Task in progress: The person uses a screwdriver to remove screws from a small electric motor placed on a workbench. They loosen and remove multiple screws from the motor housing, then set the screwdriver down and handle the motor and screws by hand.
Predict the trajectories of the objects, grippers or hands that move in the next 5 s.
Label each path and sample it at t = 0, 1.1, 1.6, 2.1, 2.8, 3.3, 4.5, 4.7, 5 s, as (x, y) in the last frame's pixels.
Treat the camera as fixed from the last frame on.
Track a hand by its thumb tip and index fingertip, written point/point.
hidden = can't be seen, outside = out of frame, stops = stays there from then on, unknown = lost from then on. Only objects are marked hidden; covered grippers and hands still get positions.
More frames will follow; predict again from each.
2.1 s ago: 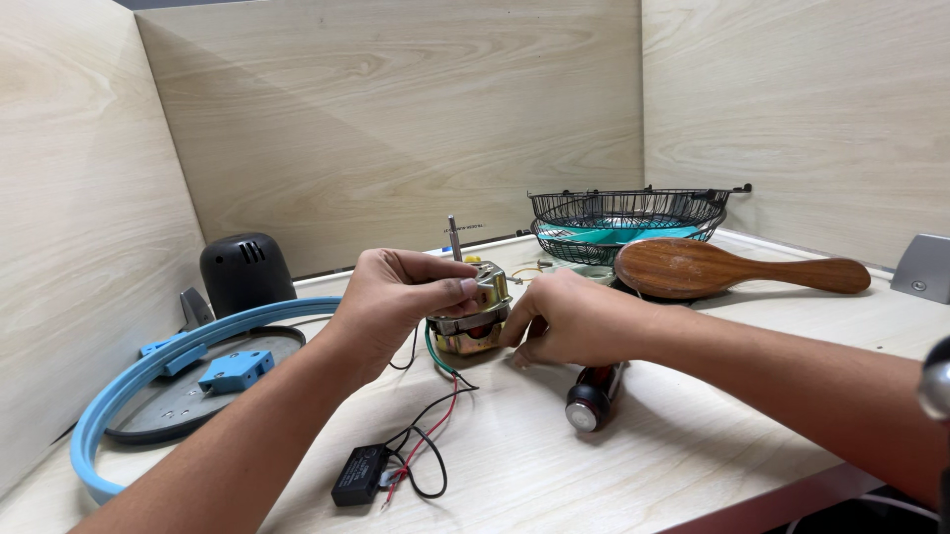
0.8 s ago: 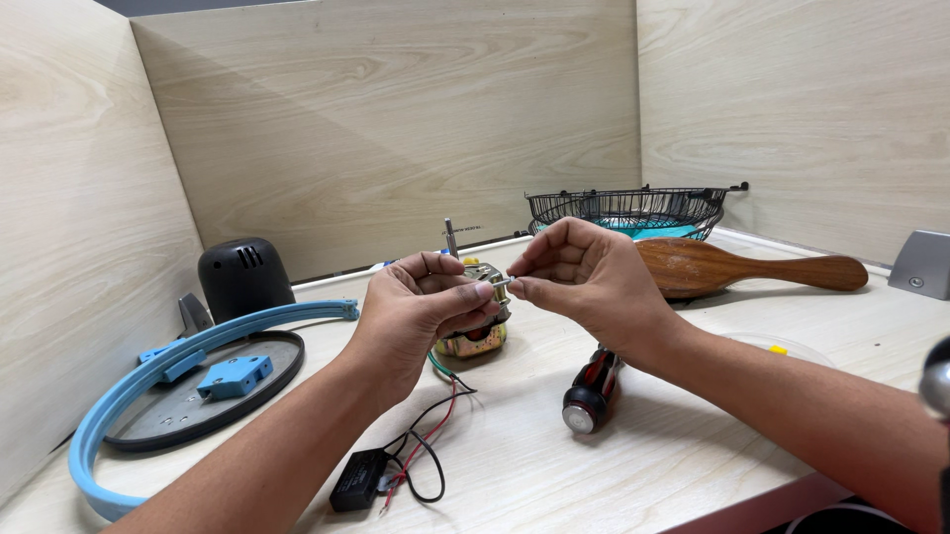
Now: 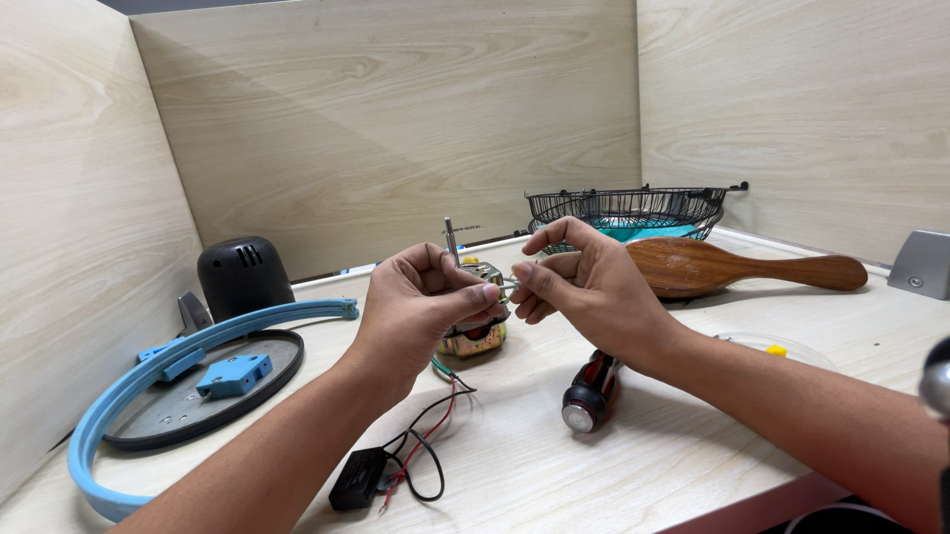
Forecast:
silver screw: (506, 286) (508, 286) (506, 292) (506, 296) (583, 299) (724, 342) hidden hidden hidden
left hand: (491, 287)/(463, 278) (492, 287)/(464, 283) (493, 289)/(463, 283) (494, 290)/(462, 285) (535, 311)/(523, 296) (534, 319)/(532, 303) (490, 292)/(491, 286) (479, 290)/(476, 285) (432, 274)/(427, 274)
right hand: (524, 269)/(526, 256) (517, 300)/(513, 289) (513, 308)/(511, 293) (512, 298)/(510, 302) (602, 295)/(599, 297) (727, 328)/(727, 325) (636, 306)/(636, 304) (632, 289)/(646, 294) (687, 316)/(713, 323)

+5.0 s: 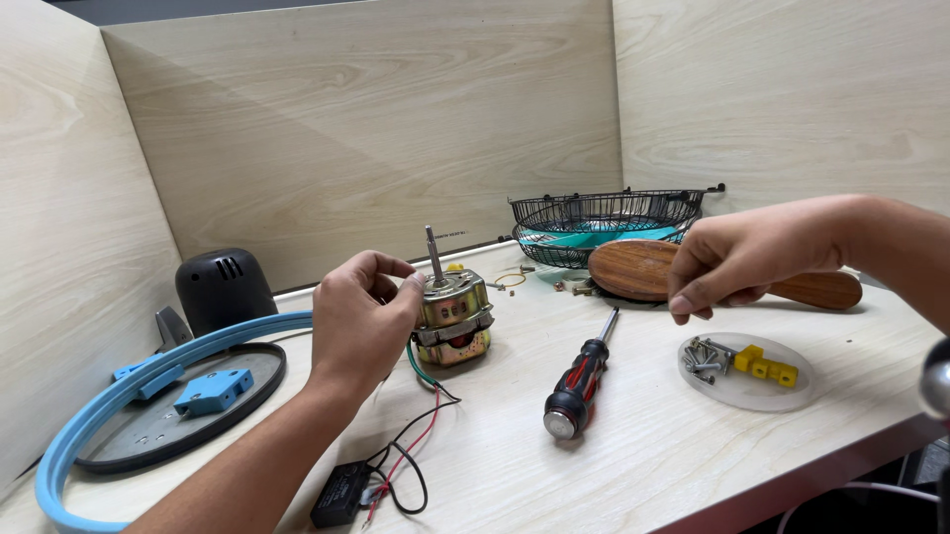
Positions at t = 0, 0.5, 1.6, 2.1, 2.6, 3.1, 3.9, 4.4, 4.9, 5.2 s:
small electric motor: (453, 316) (452, 316) (453, 319) (450, 315) (450, 318) (483, 318) stops
red and black screwdriver: (579, 383) (579, 383) (568, 349) (550, 207) (553, 191) (527, 159) (511, 163) (506, 158) (493, 164) (470, 169)
left hand: (418, 281)/(413, 281) (461, 303)/(405, 292) (454, 316)/(415, 297) (441, 333)/(409, 305) (417, 314)/(428, 282) (493, 369)/(450, 285) (504, 362)/(461, 280) stops
right hand: (673, 317)/(699, 324) (681, 313)/(694, 311) (583, 366)/(549, 344) (548, 252)/(536, 213) (547, 208)/(545, 174) (518, 175)/(537, 103) (502, 181)/(524, 94) (498, 175)/(522, 89) (465, 176)/(499, 86) (447, 180)/(473, 94)

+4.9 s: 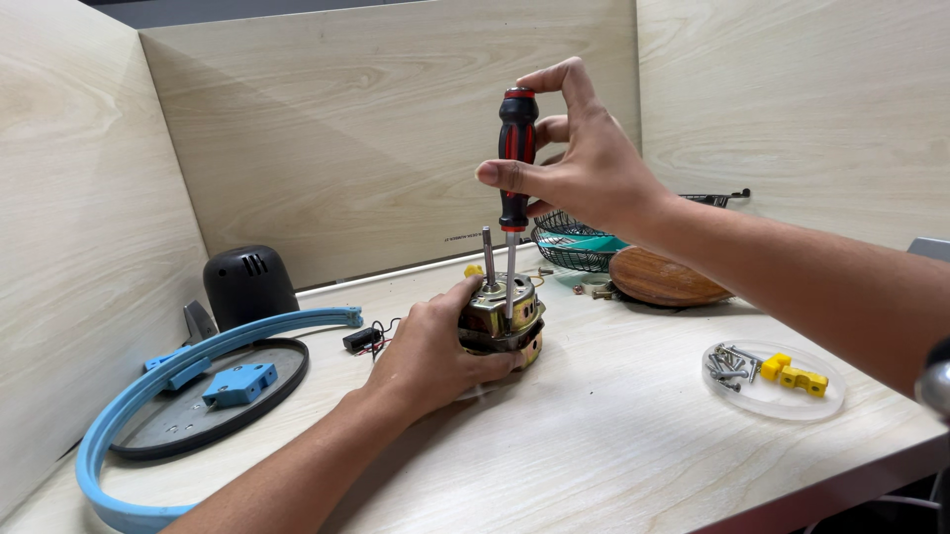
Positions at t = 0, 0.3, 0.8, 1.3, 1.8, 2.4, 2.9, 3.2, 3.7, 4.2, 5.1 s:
red and black screwdriver: (517, 166) (494, 171) stops
right hand: (487, 177)/(522, 89) (470, 181)/(497, 96) (475, 179)/(502, 89) (483, 162)/(496, 95) (488, 142)/(484, 93) (491, 140)/(484, 97) (490, 139)/(494, 96) (484, 132)/(481, 92) (490, 133)/(471, 91) (486, 145)/(482, 98) (483, 152)/(484, 89)

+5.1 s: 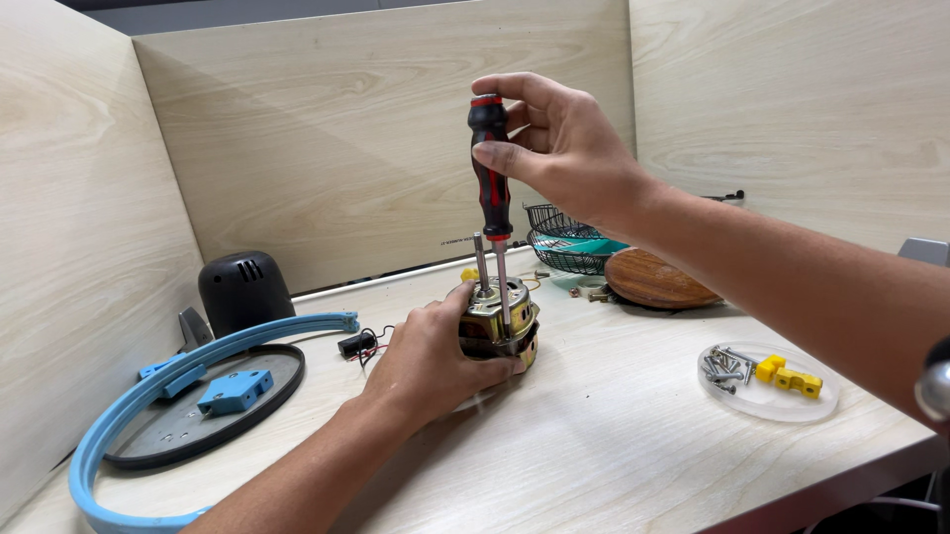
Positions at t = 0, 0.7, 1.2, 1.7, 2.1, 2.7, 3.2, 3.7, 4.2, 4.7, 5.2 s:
red and black screwdriver: (491, 175) (485, 176) (489, 173) (504, 172) (504, 172) (505, 173) (506, 173) (506, 173) (509, 173) (511, 171) (531, 170)
left hand: (517, 373)/(470, 288) (514, 371)/(467, 286) (537, 371)/(470, 293) (523, 367)/(467, 289) (519, 367)/(471, 291) (511, 374)/(468, 286) (529, 370)/(470, 293) (520, 367)/(472, 293) stops
right hand: (476, 157)/(477, 93) (464, 165)/(470, 97) (471, 154)/(483, 95) (485, 143)/(492, 95) (489, 146)/(488, 88) (488, 160)/(487, 90) (492, 158)/(492, 88) (495, 148)/(490, 80) (504, 148)/(496, 85) (496, 151)/(496, 88) (512, 153)/(527, 87)

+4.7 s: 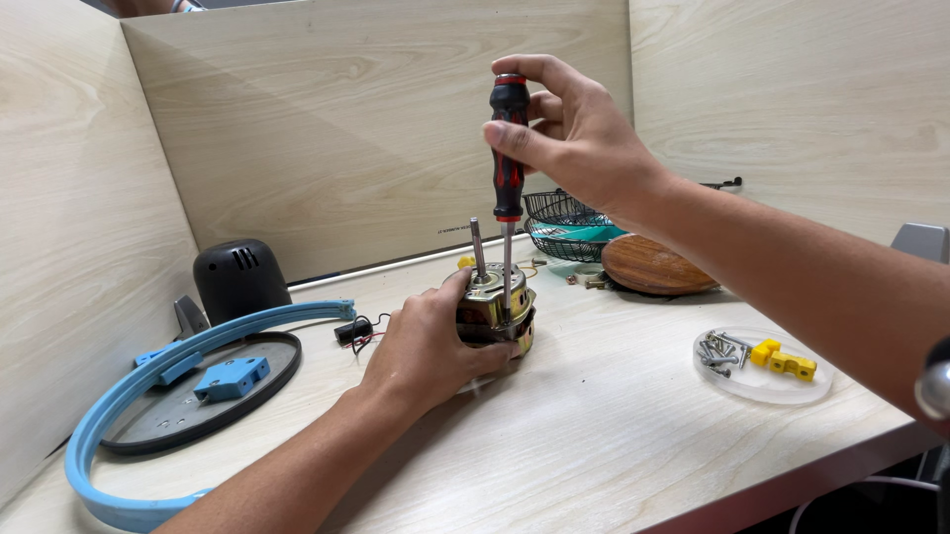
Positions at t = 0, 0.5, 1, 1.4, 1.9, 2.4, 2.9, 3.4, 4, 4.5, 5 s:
red and black screwdriver: (509, 157) (529, 156) (544, 153) (549, 154) (554, 150) (570, 132) (615, 151) (561, 298) (563, 335) stops
silver screw: (506, 320) (506, 320) (506, 320) (506, 320) (506, 320) (498, 295) (472, 277) (472, 280) (466, 285) (468, 288) (503, 284)
small metal nut: hidden hidden hidden hidden (509, 393) (509, 393) (509, 393) (509, 393) (508, 390) (508, 389) (529, 271)
left hand: (515, 354)/(471, 278) (512, 355)/(467, 282) (525, 352)/(468, 276) (528, 356)/(468, 271) (533, 359)/(466, 259) (512, 305)/(486, 303) (476, 282)/(470, 288) (469, 283)/(475, 273) (456, 282)/(465, 274) (459, 287)/(468, 278) (488, 286)/(497, 279)
right hand: (494, 136)/(494, 72) (509, 139)/(525, 71) (528, 135)/(546, 70) (536, 137)/(556, 71) (540, 132)/(562, 69) (567, 103)/(591, 46) (611, 134)/(651, 92) (550, 320)/(551, 306) (499, 403)/(459, 392) (526, 396)/(507, 394) (535, 287)/(530, 269)

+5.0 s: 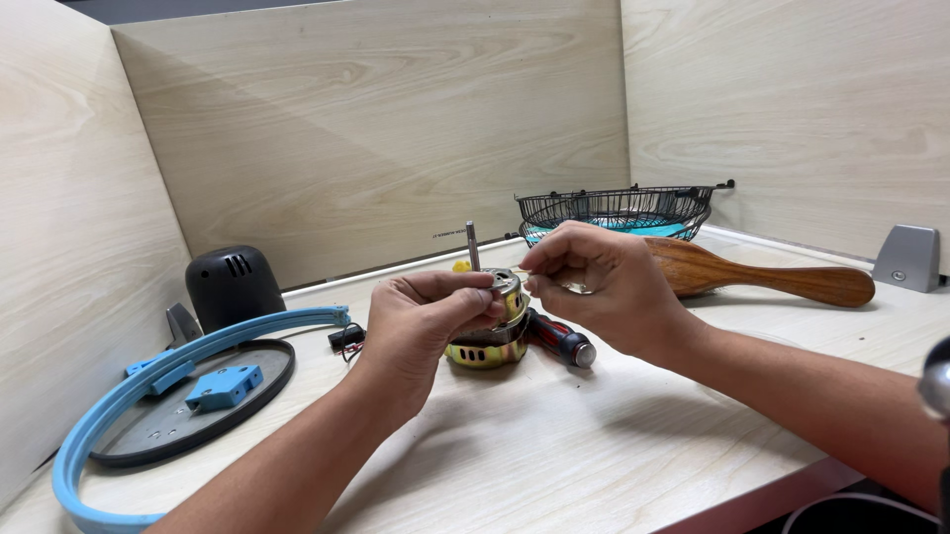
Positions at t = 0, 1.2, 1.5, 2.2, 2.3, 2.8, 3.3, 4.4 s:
silver screw: (497, 289) (513, 287) (518, 288) (520, 294) (520, 293) (521, 298) (523, 298) (533, 299)
small metal nut: (524, 276) (516, 282) (521, 282) (524, 289) (523, 289) (525, 293) (526, 293) (535, 296)
left hand: (483, 291)/(492, 283) (499, 289)/(515, 280) (509, 295)/(522, 287) (513, 305)/(521, 294) (515, 299)/(523, 294) (518, 306)/(524, 300) (519, 307)/(527, 302) (527, 313)/(533, 306)
right hand: (531, 291)/(525, 273) (534, 292)/(529, 275) (533, 290)/(530, 271) (533, 296)/(528, 271) (534, 295)/(530, 269) (531, 296)/(525, 265) (533, 294)/(528, 265) (530, 283)/(545, 309)

